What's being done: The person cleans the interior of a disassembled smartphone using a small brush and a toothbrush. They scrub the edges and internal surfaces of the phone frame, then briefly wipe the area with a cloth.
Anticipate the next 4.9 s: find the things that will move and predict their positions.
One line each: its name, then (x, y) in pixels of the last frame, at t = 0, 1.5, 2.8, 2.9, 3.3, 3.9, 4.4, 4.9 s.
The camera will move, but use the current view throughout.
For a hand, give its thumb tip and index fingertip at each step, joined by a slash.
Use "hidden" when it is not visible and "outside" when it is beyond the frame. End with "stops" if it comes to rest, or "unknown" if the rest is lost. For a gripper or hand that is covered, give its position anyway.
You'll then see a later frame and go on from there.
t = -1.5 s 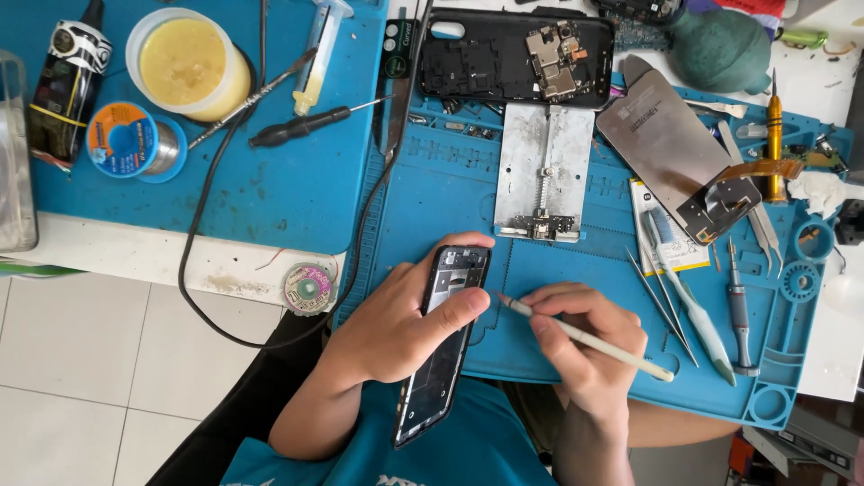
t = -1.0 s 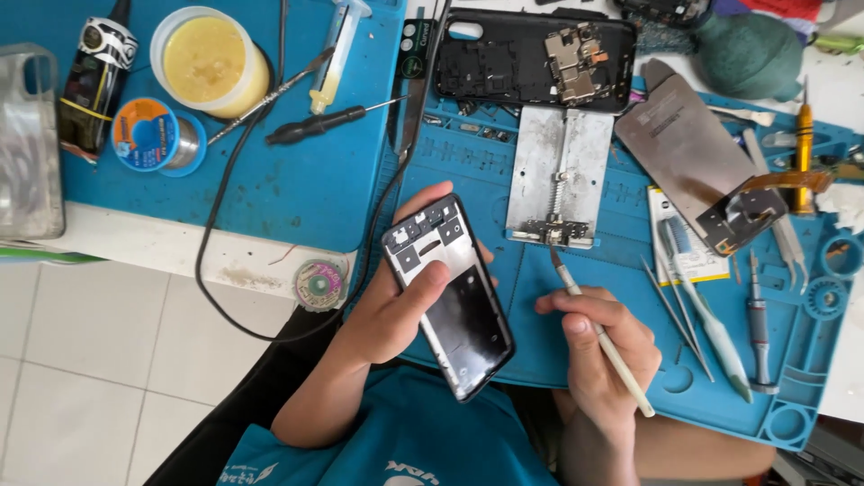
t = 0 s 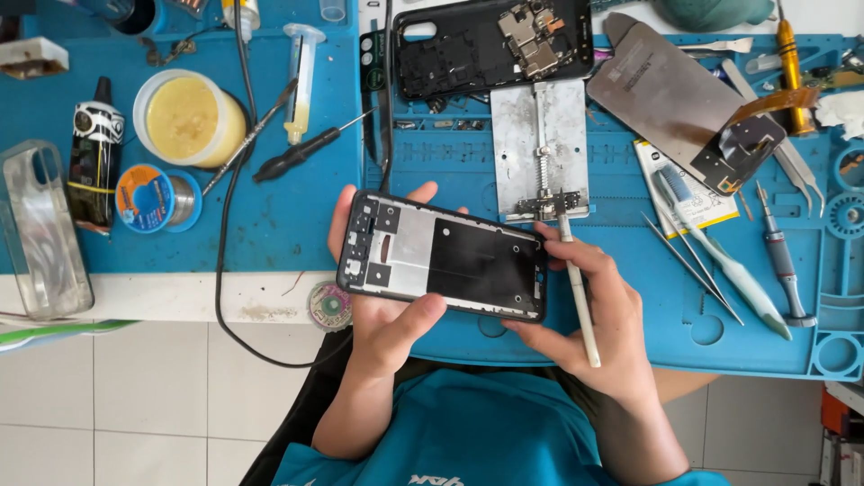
black and silver phone frame: (443, 257) (596, 283) (596, 278) stops
small white-handled brush tool: (579, 292) (605, 352) (568, 345) (569, 342) (549, 349) (571, 345) (565, 342) (574, 342)
left hand: (436, 296)/(355, 194) (536, 349)/(522, 256) (533, 339)/(517, 251) (533, 338)/(519, 252) (535, 328)/(521, 250) (536, 341)/(520, 253) stops
right hand: (511, 324)/(553, 246) (580, 317)/(577, 307) (546, 303)/(553, 307) (546, 304)/(553, 307) (529, 308)/(536, 311) (552, 302)/(560, 307) (542, 300)/(549, 307) (557, 297)/(558, 307)

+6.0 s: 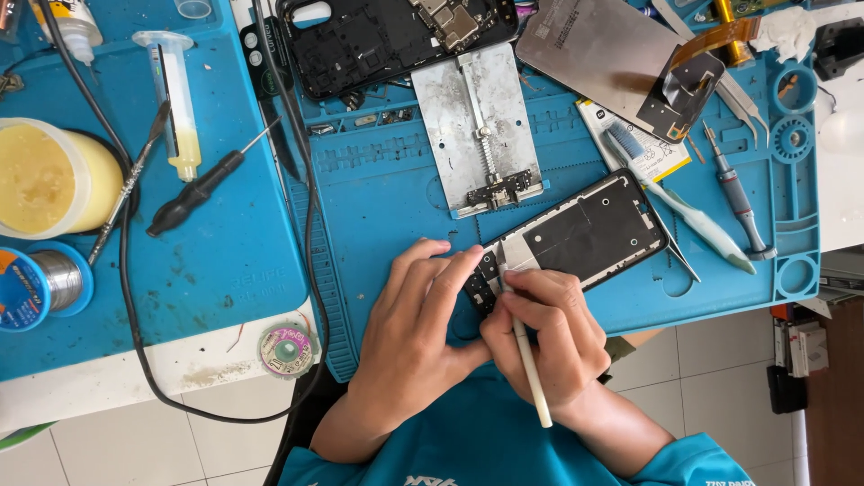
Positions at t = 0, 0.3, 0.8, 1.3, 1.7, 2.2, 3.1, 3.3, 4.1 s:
small white-handled brush tool: (522, 339) (515, 337) (520, 336) (556, 341) (587, 318) (579, 317) (581, 323) (607, 313) (552, 335)
left hand: (507, 314)/(479, 252) (499, 307)/(474, 249) (504, 308)/(466, 242) (516, 325)/(458, 238) (510, 336)/(468, 243) (512, 335)/(471, 244) (510, 336)/(473, 251) stops
right hand: (501, 294)/(509, 303) (491, 301)/(504, 307) (494, 300)/(507, 305) (517, 308)/(527, 306) (543, 287)/(547, 299) (531, 283)/(540, 297) (533, 284)/(548, 296) (567, 264)/(577, 288) (516, 301)/(530, 300)

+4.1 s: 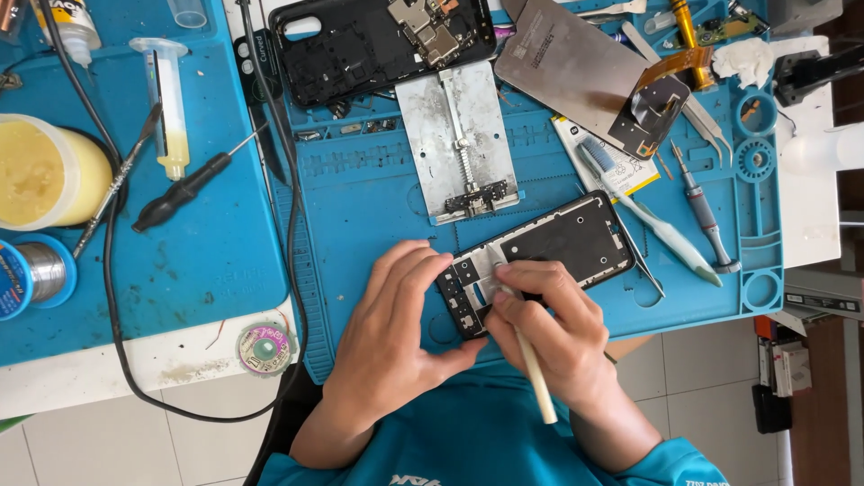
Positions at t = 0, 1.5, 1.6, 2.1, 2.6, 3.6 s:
black and silver phone frame: (535, 263) (535, 259) (534, 260) (530, 259) (533, 259) (537, 282)
small white-handled brush tool: (521, 339) (508, 342) (509, 347) (585, 304) (549, 343) (646, 180)
pale green and white toothbrush: (648, 217) (648, 217) (648, 217) (648, 217) (648, 217) (632, 229)
left hand: (484, 337)/(449, 261) (479, 333)/(451, 261) (474, 331)/(452, 262) (487, 338)/(448, 259) (483, 334)/(452, 258) (481, 348)/(438, 247)
right hand: (489, 306)/(502, 305) (482, 303)/(495, 306) (477, 307)/(492, 311) (544, 260)/(555, 272) (511, 308)/(516, 308) (650, 250)/(652, 229)

